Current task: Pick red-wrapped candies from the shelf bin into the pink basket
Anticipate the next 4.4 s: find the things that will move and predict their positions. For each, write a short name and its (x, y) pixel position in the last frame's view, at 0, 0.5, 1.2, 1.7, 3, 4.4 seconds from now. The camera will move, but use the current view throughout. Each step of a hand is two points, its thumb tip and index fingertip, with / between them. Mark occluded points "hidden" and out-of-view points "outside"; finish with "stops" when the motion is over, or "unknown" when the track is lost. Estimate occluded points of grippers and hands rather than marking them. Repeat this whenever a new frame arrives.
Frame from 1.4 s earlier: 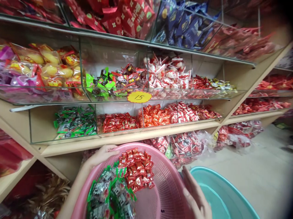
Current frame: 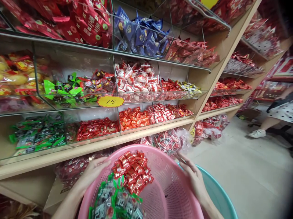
pink plastic basket: (141, 192) (143, 195) (145, 193) (142, 191) (137, 195) (137, 183)
left hand: (113, 161)/(114, 159) (105, 176)/(106, 172) (97, 194)/(93, 185) unknown
right hand: (181, 162)/(178, 153) (165, 145)/(161, 141) (157, 148)/(153, 143) (155, 146)/(152, 142) (167, 164)/(163, 152) (155, 152)/(149, 144)

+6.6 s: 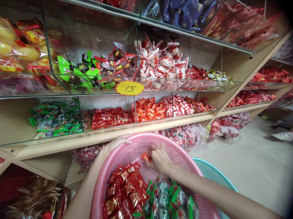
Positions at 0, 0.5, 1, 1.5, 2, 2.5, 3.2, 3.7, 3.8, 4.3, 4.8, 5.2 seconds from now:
pink plastic basket: (152, 186) (151, 186) (151, 182) (151, 177) (149, 179) (151, 181) (151, 187) (150, 188) (150, 187) (149, 185) (150, 181) (148, 181)
red-wrapped candy: (146, 157) (141, 160) (138, 161) (135, 160) stops
red-wrapped candy: hidden hidden hidden hidden hidden (156, 98) (150, 153) (144, 156) (143, 157) (142, 156) stops
right hand: (145, 161)/(150, 159) (143, 154)/(148, 159) (142, 159)/(144, 161) (153, 108)/(153, 106) (149, 111)/(150, 109) (155, 100)/(155, 103) (150, 149)/(148, 149) (143, 154)/(146, 154) (142, 155)/(145, 154) (142, 153)/(145, 154) (151, 111)/(152, 113) (147, 114)/(150, 116)

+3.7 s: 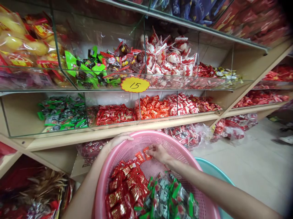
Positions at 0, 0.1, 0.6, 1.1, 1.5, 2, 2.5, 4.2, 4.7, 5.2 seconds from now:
pink plastic basket: (153, 184) (153, 183) (152, 181) (153, 177) (151, 177) (151, 179) (153, 190) (150, 174) (150, 177) (151, 183)
red-wrapped candy: hidden hidden hidden hidden hidden (163, 103) (146, 165) (143, 167) stops
red-wrapped candy: hidden hidden hidden hidden hidden hidden hidden hidden (155, 110) (151, 154)
right hand: (146, 151)/(149, 151) (145, 152)/(148, 152) (145, 151)/(148, 152) (155, 109)/(157, 110) (151, 112)/(154, 114) (162, 106)/(161, 111) (147, 156)/(150, 162) (153, 114)/(156, 110) (155, 110)/(157, 108) (150, 157)/(154, 154)

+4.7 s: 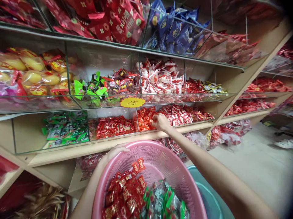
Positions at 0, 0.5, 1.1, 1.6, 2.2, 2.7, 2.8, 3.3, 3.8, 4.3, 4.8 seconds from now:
pink plastic basket: (149, 190) (150, 195) (150, 196) (150, 195) (147, 183) (147, 183) (147, 183) (148, 186) (148, 195) stops
red-wrapped candy: (152, 122) (149, 165) (146, 173) (148, 177) (146, 173) stops
red-wrapped candy: hidden hidden hidden hidden hidden hidden (149, 117) (155, 126) (150, 167) (144, 172) (139, 165)
right hand: (152, 122)/(154, 120) (149, 168)/(152, 166) (145, 176)/(150, 174) (149, 187)/(148, 183) (147, 134)/(149, 135) (145, 118)/(149, 118) (146, 118)/(149, 119) (158, 129)/(159, 131) (154, 168)/(159, 172) (150, 175)/(152, 178) (150, 171)/(151, 174)

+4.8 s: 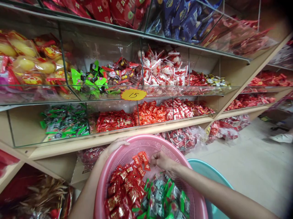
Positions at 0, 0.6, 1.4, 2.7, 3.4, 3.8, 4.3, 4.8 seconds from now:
pink plastic basket: (150, 185) (149, 181) (149, 179) (150, 184) (150, 185) (148, 181) (148, 178) (148, 178)
red-wrapped candy: hidden hidden hidden (144, 153) (149, 157) stops
right hand: (151, 163)/(152, 167) (141, 150)/(149, 154) (147, 115)/(150, 116) (146, 148)/(152, 150) (145, 151)/(147, 153) (145, 147)/(151, 150) (146, 107)/(149, 108) (141, 105)/(144, 106)

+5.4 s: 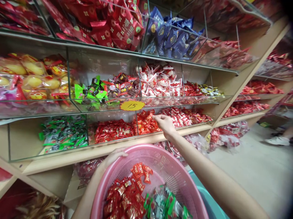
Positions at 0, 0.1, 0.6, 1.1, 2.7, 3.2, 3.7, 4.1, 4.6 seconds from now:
pink plastic basket: (147, 192) (148, 192) (149, 195) (148, 195) (148, 195) (148, 191) (148, 187) (148, 186) hidden
red-wrapped candy: (152, 116) (152, 129) (155, 157) (152, 160) (144, 165) (146, 166) stops
red-wrapped candy: hidden hidden hidden hidden hidden hidden hidden (157, 115) (157, 124)
right hand: (152, 116)/(154, 122) (155, 128)/(157, 134) (159, 157)/(161, 160) (156, 158)/(159, 164) (145, 160)/(146, 161) (151, 140)/(151, 143) (158, 116)/(158, 117) (156, 113)/(157, 116) (158, 122)/(163, 128)

